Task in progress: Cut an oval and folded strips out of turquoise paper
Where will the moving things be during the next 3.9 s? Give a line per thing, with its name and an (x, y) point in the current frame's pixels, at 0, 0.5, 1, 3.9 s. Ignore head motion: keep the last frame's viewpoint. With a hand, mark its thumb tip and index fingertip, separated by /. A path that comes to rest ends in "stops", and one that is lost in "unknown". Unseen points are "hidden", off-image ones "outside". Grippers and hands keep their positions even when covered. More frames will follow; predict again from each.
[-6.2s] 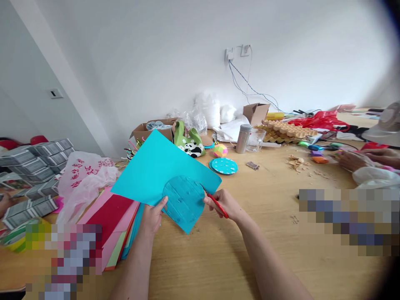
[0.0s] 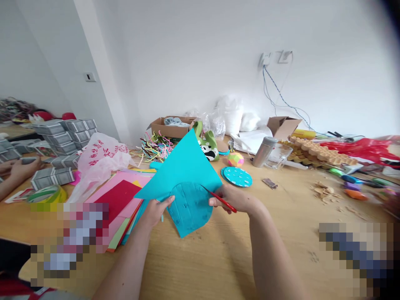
red-handled scissors: (221, 199) (221, 199) (219, 201) (217, 208)
right hand: (205, 201)/(221, 209) (205, 203)/(223, 206) (204, 206)/(226, 205) (203, 217)/(225, 209)

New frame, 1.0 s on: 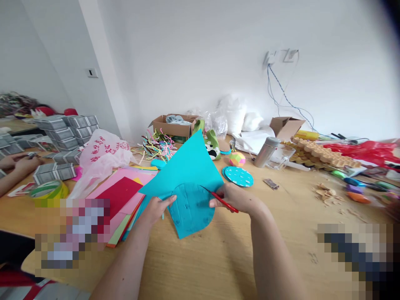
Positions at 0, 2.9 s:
right hand: (206, 205)/(227, 204) (204, 216)/(226, 208)

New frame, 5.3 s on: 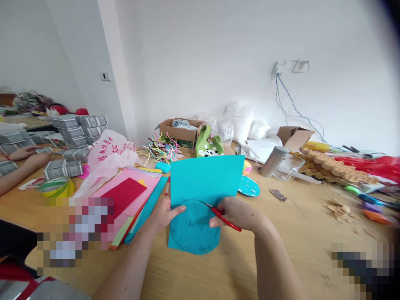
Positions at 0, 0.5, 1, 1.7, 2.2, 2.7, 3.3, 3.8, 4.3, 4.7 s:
turquoise paper sheet: hidden hidden hidden (205, 181) (196, 186) (193, 188) (192, 187) (191, 191) (194, 193) (195, 191)

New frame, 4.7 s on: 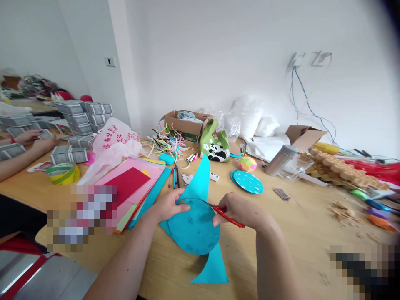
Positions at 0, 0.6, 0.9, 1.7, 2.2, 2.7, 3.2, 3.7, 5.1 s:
red-handled scissors: (222, 213) (221, 216) (224, 210) (216, 187) (218, 188) (222, 191) (223, 192) (223, 192) (228, 196)
turquoise paper sheet: (199, 184) (196, 189) (198, 180) (219, 166) (220, 168) (222, 170) (221, 172) (222, 173) (229, 179)
left hand: (194, 209)/(198, 195) (196, 214)/(201, 196) (189, 203)/(190, 186) (183, 182)/(176, 167) (183, 184)/(174, 169) (185, 186)/(178, 168) (186, 187)/(180, 170) (185, 187)/(179, 170) (187, 195)/(188, 178)
right hand: (208, 221)/(231, 218) (205, 226)/(230, 220) (209, 217)/(232, 216) (204, 182)/(209, 198) (204, 183)/(210, 197) (208, 188)/(221, 199) (207, 191)/(223, 199) (208, 190)/(225, 199) (212, 197)/(233, 202)

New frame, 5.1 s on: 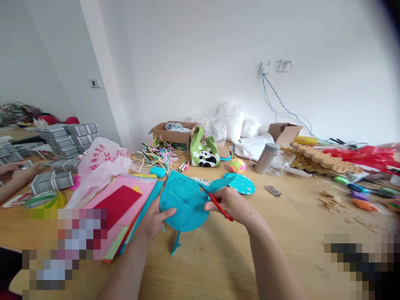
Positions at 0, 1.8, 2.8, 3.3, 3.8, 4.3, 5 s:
red-handled scissors: (216, 203) (217, 206) (219, 207) (217, 207) (219, 210) stops
turquoise paper sheet: (216, 185) (214, 187) (199, 183) (198, 182) (195, 182) (192, 183) (187, 185)
turquoise paper oval: (186, 206) (187, 211) (186, 209) (186, 211) (188, 215) (188, 219) (189, 223)
left hand: (177, 208)/(177, 190) (177, 212)/(173, 186) (176, 206)/(172, 190) (177, 207)/(175, 191) (178, 211)/(178, 192) (179, 212)/(179, 196) (180, 216)/(182, 200)
right hand: (200, 207)/(223, 208) (201, 212)/(222, 212) (203, 213)/(222, 215) (202, 213)/(223, 212) (203, 218)/(226, 214) (204, 220)/(226, 216) (204, 223)/(227, 216)

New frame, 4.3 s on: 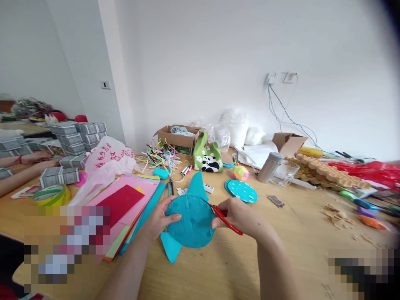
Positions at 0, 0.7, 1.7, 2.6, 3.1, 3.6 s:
red-handled scissors: (222, 217) (222, 218) (223, 221) (221, 221) (219, 223) (220, 225)
turquoise paper sheet: (196, 187) (192, 188) (190, 189) (189, 193) stops
turquoise paper oval: (191, 222) (192, 226) (190, 227) (192, 233) (192, 237) (192, 240)
left hand: (182, 215)/(182, 198) (184, 218)/(185, 203) (183, 217)/(181, 200) (186, 223)/(185, 204) (187, 225)/(187, 206) (187, 230)/(189, 210)
right hand: (207, 224)/(229, 222) (207, 227)/(230, 222) (207, 226)/(229, 224) (206, 230)/(229, 225) (206, 234)/(229, 228) (206, 237)/(231, 229)

